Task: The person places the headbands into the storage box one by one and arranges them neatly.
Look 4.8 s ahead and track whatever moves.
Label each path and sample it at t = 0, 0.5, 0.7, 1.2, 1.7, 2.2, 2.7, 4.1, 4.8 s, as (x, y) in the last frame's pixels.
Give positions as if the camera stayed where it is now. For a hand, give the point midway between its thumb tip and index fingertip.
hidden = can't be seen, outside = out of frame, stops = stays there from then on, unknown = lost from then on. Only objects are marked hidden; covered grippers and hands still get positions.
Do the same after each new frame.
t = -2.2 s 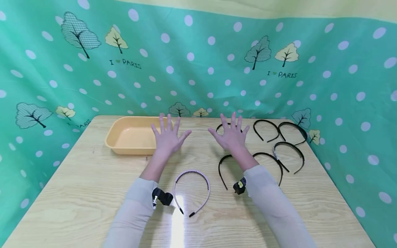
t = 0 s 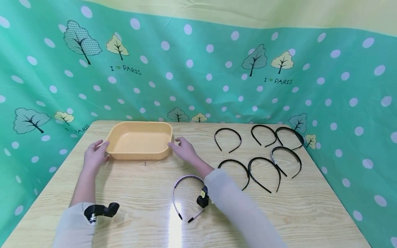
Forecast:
peach plastic storage box: (140, 141) (139, 140) (141, 141) (152, 140) (159, 139) (169, 138) (175, 139) (184, 141) (184, 141)
right hand: (170, 141) (166, 142) (169, 142) (179, 141) (188, 141) (197, 141) (203, 143) (212, 144) (223, 140)

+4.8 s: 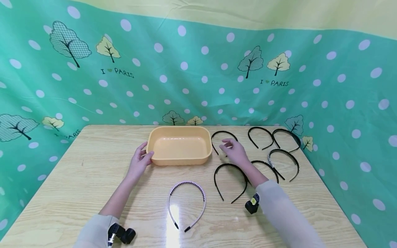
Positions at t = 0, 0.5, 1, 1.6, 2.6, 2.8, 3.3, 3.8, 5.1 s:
right hand: (219, 143) (235, 141) (252, 139) (272, 141) (293, 155) (294, 157) (295, 160) (295, 160) (299, 150)

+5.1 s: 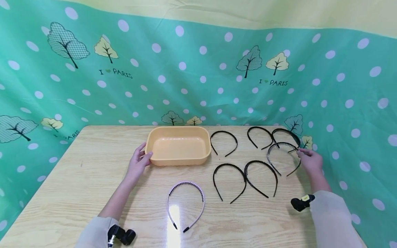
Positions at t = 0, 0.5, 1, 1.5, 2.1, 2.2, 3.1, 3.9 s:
black toothed headband: (283, 158) (283, 154) (281, 151) (276, 148) (269, 145) (267, 144) (257, 142) (246, 141)
right hand: (298, 150) (298, 147) (296, 144) (291, 141) (284, 138) (282, 137) (271, 134) (259, 132)

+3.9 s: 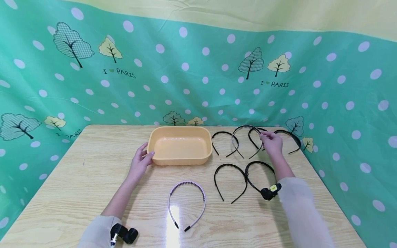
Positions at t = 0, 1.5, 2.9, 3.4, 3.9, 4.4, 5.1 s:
black toothed headband: (247, 141) (233, 138) (220, 137) (217, 136) (213, 137) (208, 136) (198, 137)
right hand: (260, 133) (245, 129) (231, 129) (227, 128) (224, 128) (219, 128) (209, 128)

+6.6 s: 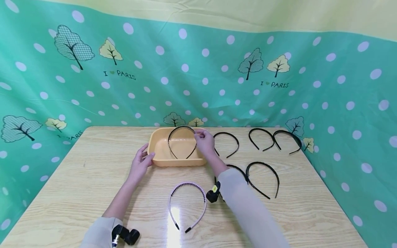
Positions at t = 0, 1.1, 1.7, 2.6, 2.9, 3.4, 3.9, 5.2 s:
right hand: (192, 133) (189, 137) (189, 137) (189, 137) (189, 138) (189, 137) (192, 133) (234, 126)

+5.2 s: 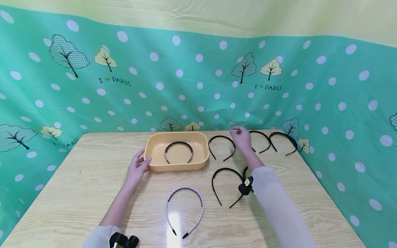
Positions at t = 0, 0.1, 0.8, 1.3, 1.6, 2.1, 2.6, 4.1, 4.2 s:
right hand: (230, 129) (233, 129) (258, 136) (272, 143) (274, 145) (274, 148) (276, 149) (279, 150) (280, 149)

